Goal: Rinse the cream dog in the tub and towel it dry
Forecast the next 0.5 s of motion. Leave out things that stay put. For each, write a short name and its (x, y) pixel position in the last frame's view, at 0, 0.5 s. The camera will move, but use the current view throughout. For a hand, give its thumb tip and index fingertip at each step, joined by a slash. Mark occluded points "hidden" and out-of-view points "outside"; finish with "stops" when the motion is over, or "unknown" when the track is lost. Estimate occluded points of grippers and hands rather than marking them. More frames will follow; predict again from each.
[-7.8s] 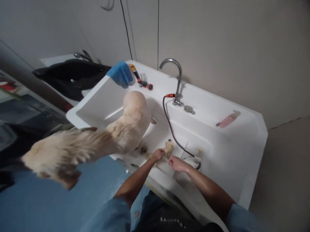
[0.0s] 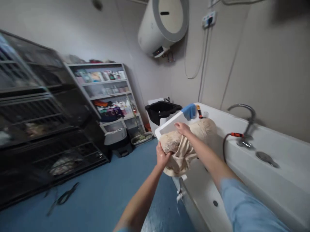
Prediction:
left hand: (170, 148)/(161, 136) (151, 116)/(157, 117)

